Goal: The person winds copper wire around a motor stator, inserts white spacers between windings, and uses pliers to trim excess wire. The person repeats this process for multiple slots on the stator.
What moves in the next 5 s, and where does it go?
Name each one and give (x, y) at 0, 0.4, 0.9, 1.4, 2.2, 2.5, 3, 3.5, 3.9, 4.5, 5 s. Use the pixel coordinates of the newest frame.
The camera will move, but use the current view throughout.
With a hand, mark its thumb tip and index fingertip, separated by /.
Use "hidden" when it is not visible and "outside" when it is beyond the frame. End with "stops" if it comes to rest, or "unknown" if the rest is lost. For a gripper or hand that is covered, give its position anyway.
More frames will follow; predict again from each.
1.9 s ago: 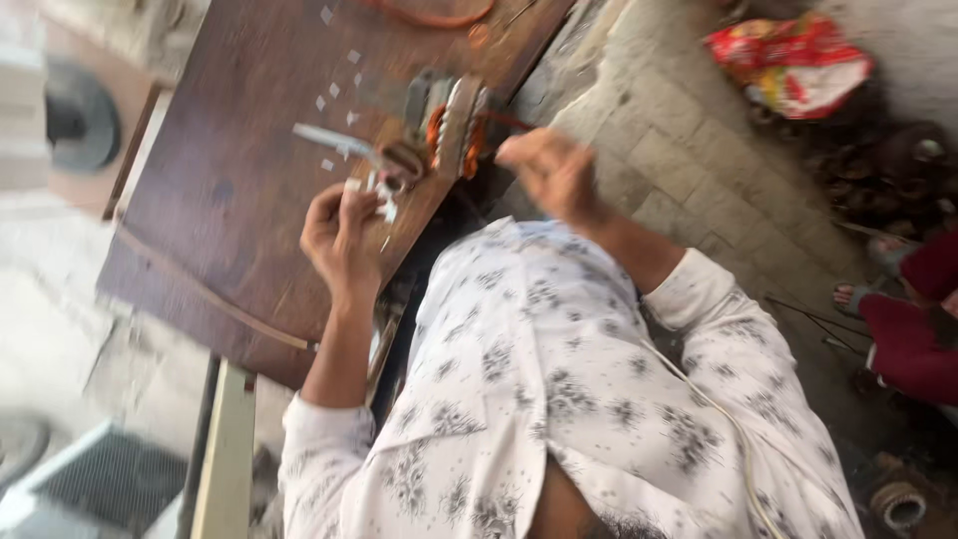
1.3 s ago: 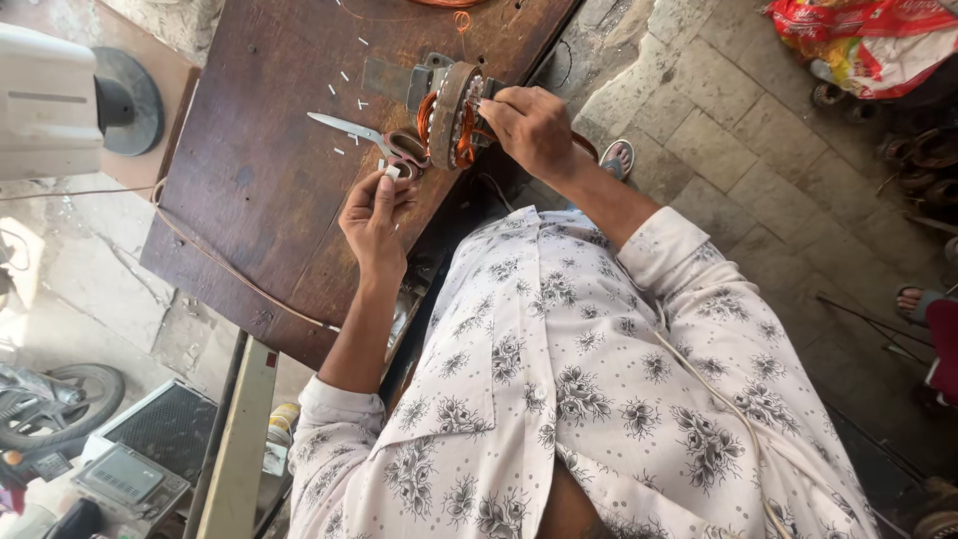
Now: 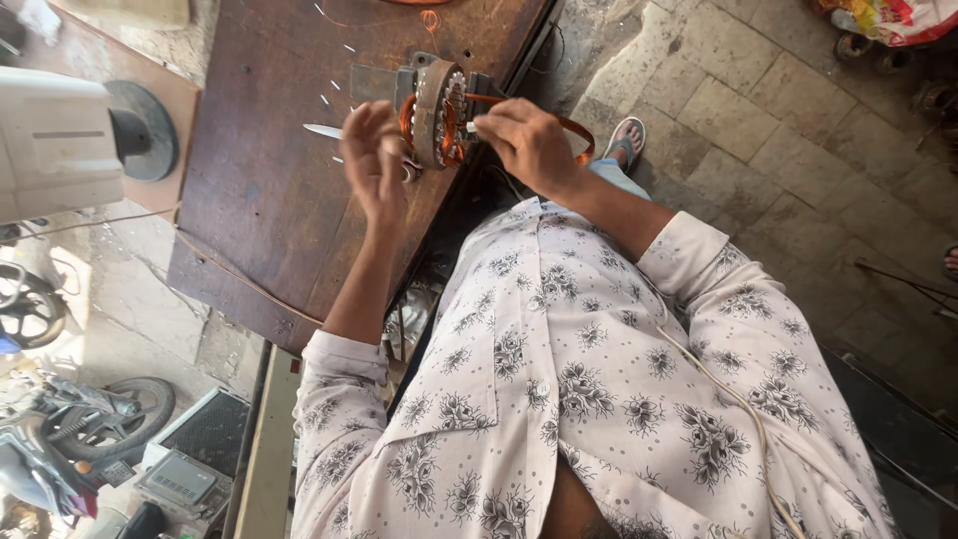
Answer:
motor stator with copper windings: (436, 114) (441, 118) (452, 116) (477, 127) (469, 100) stops
copper wire coil: (536, 127) (536, 127) (573, 124) (569, 136) (596, 150) (600, 139) (614, 149) (582, 162) (565, 121) (531, 131) (542, 105)
left hand: (395, 141)/(372, 107) (453, 176)/(394, 96) (463, 178)/(407, 101) (472, 174)/(415, 105) (500, 153)/(509, 145) (491, 161)/(502, 157) (480, 154)/(504, 150) (509, 166)/(526, 157) (510, 154)/(526, 146) (486, 151)/(499, 153) (431, 128)/(432, 124)
right hand: (479, 133)/(482, 122) (472, 128)/(470, 119) (490, 147)/(503, 140) (524, 169)/(538, 126) (512, 183)/(501, 138) (509, 194)/(505, 161) (532, 185)/(527, 184) (501, 111)/(509, 105) (490, 136)/(472, 126) (495, 89)/(494, 70) (520, 70)/(513, 52)

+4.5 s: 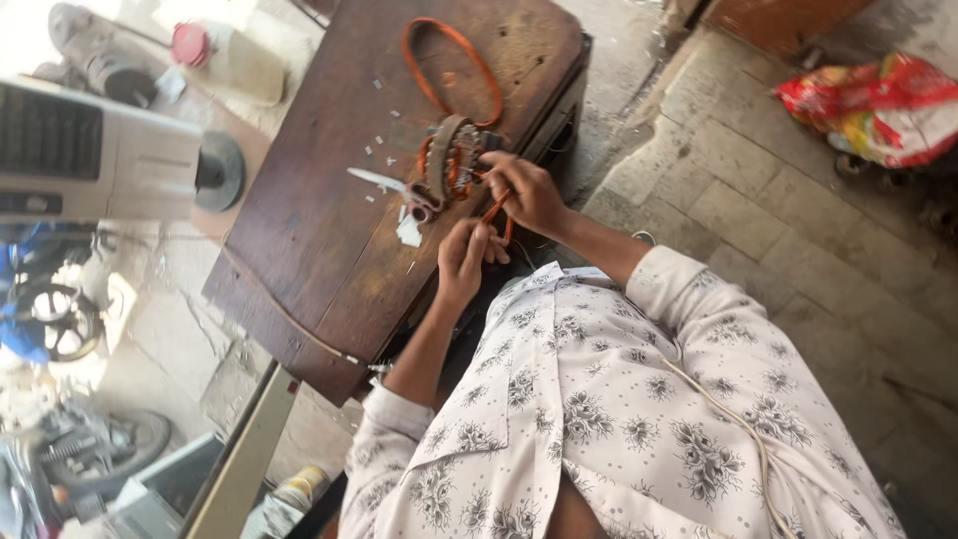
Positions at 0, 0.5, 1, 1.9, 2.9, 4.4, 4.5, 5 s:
motor stator with copper windings: (449, 160) (449, 160) (494, 181) (510, 179) (515, 177) (499, 183) (499, 179) (490, 175)
copper wire coil: (497, 207) (506, 188) (520, 202) (519, 191) (519, 195) (531, 182) stops
left hand: (478, 229)/(490, 232) (433, 208)/(434, 205) (473, 190)/(477, 179) (486, 182)/(489, 159) (476, 156)/(480, 147) (461, 200)/(457, 193) (465, 197)/(462, 193) (481, 202)/(482, 191)
right hand: (488, 180)/(487, 165) (509, 166)/(504, 152) (527, 173)/(519, 157) (530, 168)/(531, 162) (531, 173)/(528, 165) (533, 205)/(543, 182) (543, 203)/(548, 182) (536, 201)/(530, 192)

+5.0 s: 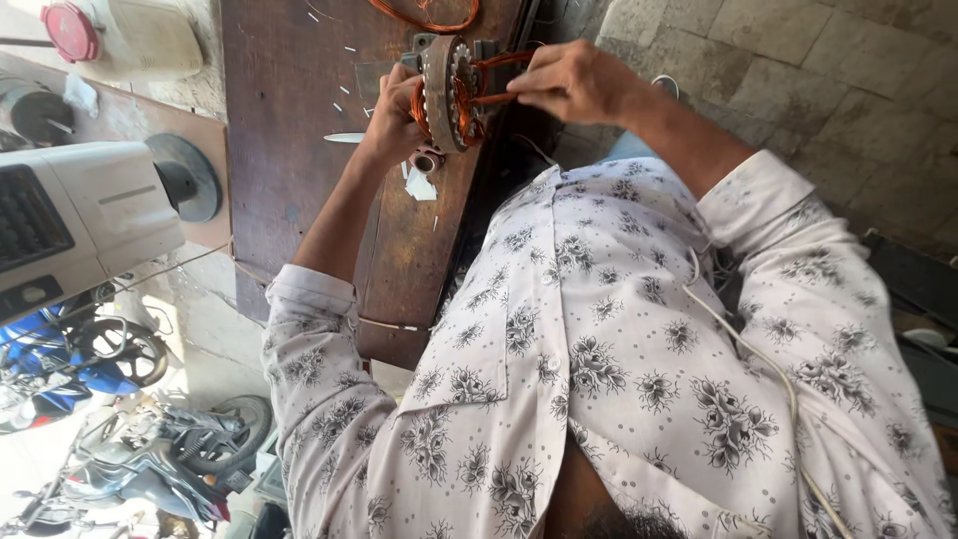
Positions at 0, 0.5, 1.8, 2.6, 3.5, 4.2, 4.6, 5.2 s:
motor stator with copper windings: (446, 94) (454, 97) (458, 93) (450, 94) (443, 103) (447, 103) (446, 102) (440, 113)
copper wire coil: (501, 78) (507, 78) (485, 90) (514, 79) (508, 86) (506, 75) (512, 77) (511, 98)
left hand: (453, 122)/(451, 107) (462, 130)/(456, 102) (450, 87)/(441, 51) (449, 85)/(441, 61) (447, 132)/(435, 101) (449, 96)/(441, 65) (448, 98)/(437, 71) (440, 97)/(436, 79)
right hand: (515, 105)/(504, 96) (500, 120)/(500, 111) (485, 77)/(487, 51) (510, 112)/(507, 102) (499, 121)/(504, 122) (484, 88)/(483, 57) (498, 120)/(492, 98) (531, 134)/(518, 125)

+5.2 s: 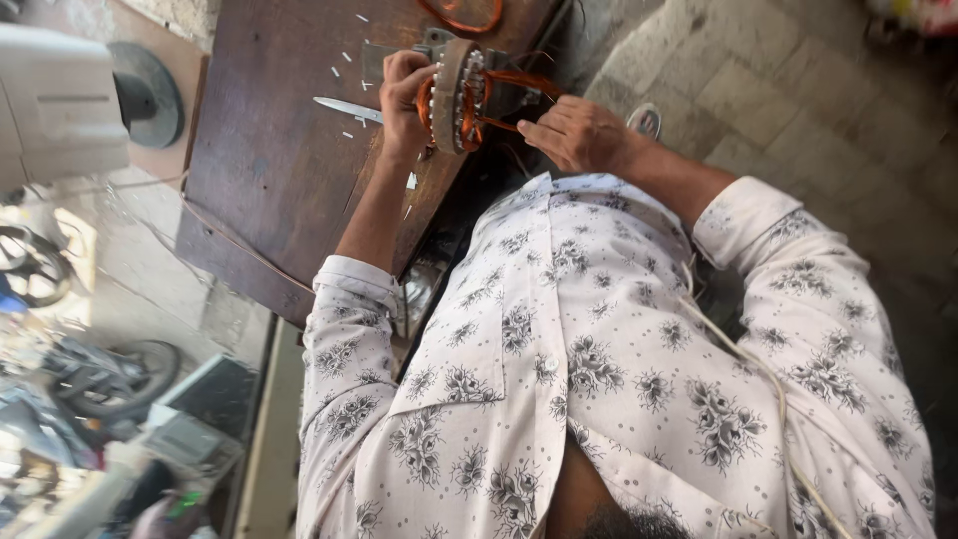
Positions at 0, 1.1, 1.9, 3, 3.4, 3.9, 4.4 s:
motor stator with copper windings: (455, 96) (404, 93) (404, 93) (404, 93) (404, 93) (404, 93) (382, 67)
copper wire coil: (521, 100) (475, 110) (463, 101) (455, 138) (459, 107) (448, 119) (415, 93)
left hand: (450, 84)/(449, 65) (501, 144)/(496, 136) (517, 156)/(515, 143) (507, 179)/(482, 145) (448, 141)/(448, 110) (373, 87)/(375, 65) (383, 95)/(386, 57)
right hand: (532, 140)/(522, 128) outside (488, 155)/(451, 150) (460, 131)/(425, 122) (464, 133)/(475, 114) (449, 133)/(459, 124) (424, 125)/(427, 117)

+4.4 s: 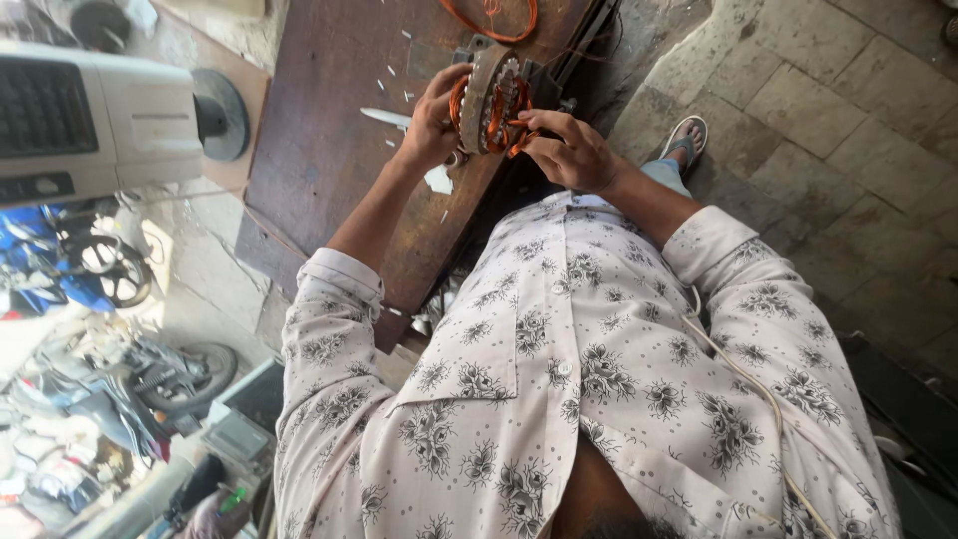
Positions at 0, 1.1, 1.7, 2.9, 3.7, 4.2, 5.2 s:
motor stator with copper windings: (488, 100) (514, 97) (530, 89) (526, 96) (534, 95) (543, 95) (546, 92)
copper wire coil: (518, 123) (548, 106) (549, 106) (535, 108) stops
left hand: (479, 124)/(485, 90) (509, 94)/(510, 77) (515, 89)/(511, 65) (523, 90)/(526, 63) (500, 88)/(500, 66) (518, 88)/(522, 54) (497, 91)/(505, 73)
right hand: (523, 152)/(530, 144) (541, 93)/(548, 71) (539, 89)/(534, 68) (534, 91)/(542, 77) (528, 88)/(539, 75) (535, 97)/(541, 74) (533, 82)/(540, 78)

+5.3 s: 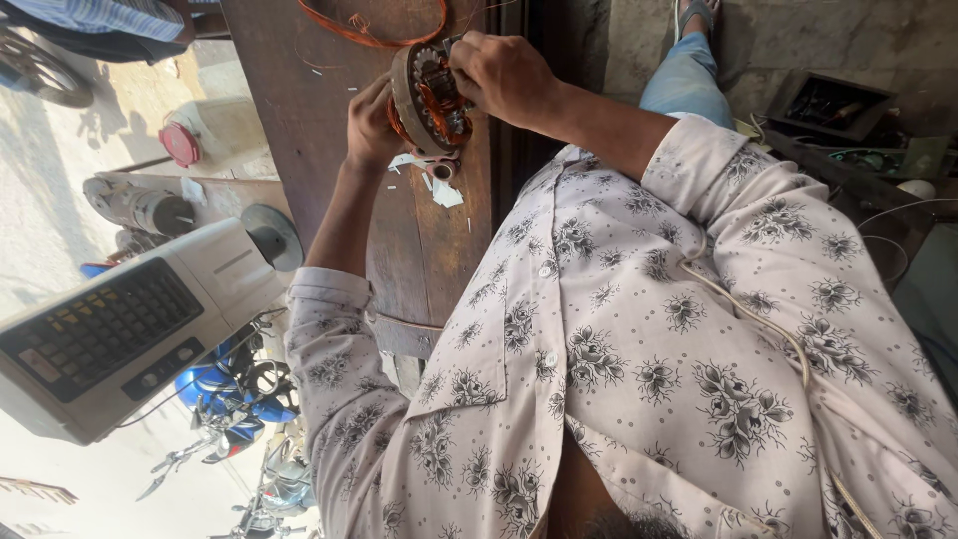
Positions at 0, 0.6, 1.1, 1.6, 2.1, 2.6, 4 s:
motor stator with copper windings: (428, 99) (419, 104) (392, 128) (359, 167) stops
copper wire coil: (440, 105) (435, 108) (423, 128) (392, 150) stops
scissors with brown handles: (416, 160) (416, 160) (416, 160) (416, 160) (416, 160) (420, 114) (402, 156)
small white insulation spacer: hidden hidden hidden (441, 222) (467, 224) (418, 207) (403, 240)
left hand: (417, 100)/(410, 79) (405, 69)/(385, 29) (418, 103)/(406, 61) (466, 225)/(436, 220) (482, 223)/(476, 226) (412, 215)/(407, 202) (419, 237)/(410, 223)
right hand: (445, 73)/(453, 61) (447, 79)/(453, 70) (432, 77)/(436, 71) (518, 141)/(516, 134) (481, 178)/(478, 172) (452, 140)/(426, 106) (415, 250)/(390, 242)

